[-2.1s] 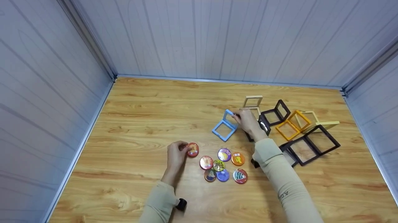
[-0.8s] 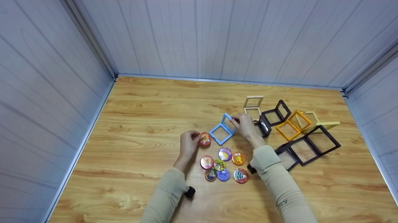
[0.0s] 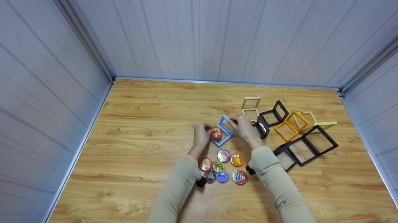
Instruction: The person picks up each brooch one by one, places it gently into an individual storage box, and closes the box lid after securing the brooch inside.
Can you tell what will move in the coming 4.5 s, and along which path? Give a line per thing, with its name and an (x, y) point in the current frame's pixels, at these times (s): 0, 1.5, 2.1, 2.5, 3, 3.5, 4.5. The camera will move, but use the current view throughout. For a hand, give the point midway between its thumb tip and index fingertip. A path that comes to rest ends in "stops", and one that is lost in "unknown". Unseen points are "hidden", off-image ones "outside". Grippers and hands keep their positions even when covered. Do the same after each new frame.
left hand: (212, 128) (213, 131) (208, 130) (208, 131) stops
right hand: (226, 120) (225, 120) (225, 120) (225, 120) (224, 121) (221, 123) (212, 134)

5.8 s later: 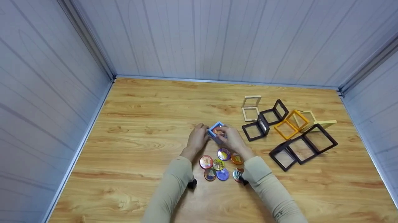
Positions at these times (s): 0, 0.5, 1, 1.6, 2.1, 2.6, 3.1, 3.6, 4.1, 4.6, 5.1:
blue display box: (218, 133) (220, 132) (220, 132) (215, 134) (207, 134) (196, 133) (182, 131) (164, 131) (150, 130) (139, 128) (134, 127)
red round brooch: (219, 132) (220, 132) (219, 132) (214, 133) (206, 133) (195, 133) (181, 131) (164, 130) (150, 129) (138, 127) (133, 127)
small black display box: (257, 129) (257, 129) (257, 129) (257, 129) (257, 129) (257, 129) (254, 131) (249, 133) (247, 135) (242, 137) (239, 138)
left hand: (207, 131) (213, 133) (214, 136) (210, 137) (201, 137) (191, 137) (178, 135) (161, 135) (146, 134) (135, 132) (128, 131)
right hand: (214, 132) (230, 126) (250, 121) (263, 126) (266, 130) (265, 128) (261, 130) (258, 131) (255, 133) (251, 134) (248, 135)

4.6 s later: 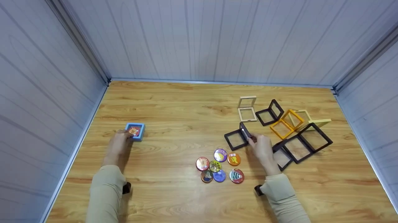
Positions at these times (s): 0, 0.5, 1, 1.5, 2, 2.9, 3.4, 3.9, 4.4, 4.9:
blue display box: (134, 131) (129, 131) (127, 130) stops
red round brooch: (134, 131) (128, 130) (126, 130) stops
red round brooch: (202, 164) (202, 164) (202, 164) (202, 164) (202, 164) (202, 164) (204, 164) (203, 164) (208, 158) (218, 151)

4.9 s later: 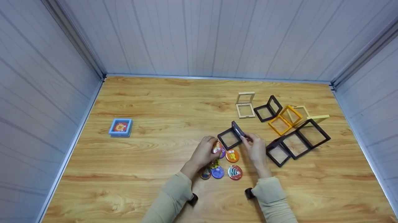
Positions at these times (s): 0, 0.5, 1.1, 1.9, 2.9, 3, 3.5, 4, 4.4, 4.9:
red round brooch: (216, 147) (224, 140) (229, 138) stops
left hand: (217, 145) (224, 138) (229, 136) (231, 135) (218, 134) stops
right hand: (240, 135) (241, 135) (240, 135) (240, 134) (241, 135) (241, 134) (238, 136) (230, 141) (227, 142) (226, 145)

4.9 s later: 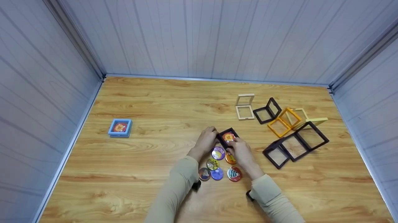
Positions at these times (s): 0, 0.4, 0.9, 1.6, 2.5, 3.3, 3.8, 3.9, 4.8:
small black display box: (228, 138) (228, 138) (228, 138) (229, 139) (220, 137) (200, 132) (186, 130) (183, 129) (161, 128)
red round brooch: (228, 138) (228, 138) (228, 138) (229, 138) (219, 135) (199, 131) (185, 129) (182, 128) (161, 127)
small black display box: (276, 154) (276, 154) (276, 154) hidden (277, 154) (271, 155) (266, 155) (264, 155) (257, 154)
left hand: (217, 137) (217, 137) (219, 134) (221, 139) (213, 138) (193, 134) (180, 132) (176, 132) (155, 131)
right hand: (225, 146) (225, 147) (229, 145) (257, 140) (279, 138) (278, 141) (275, 145) (274, 146) (266, 149)

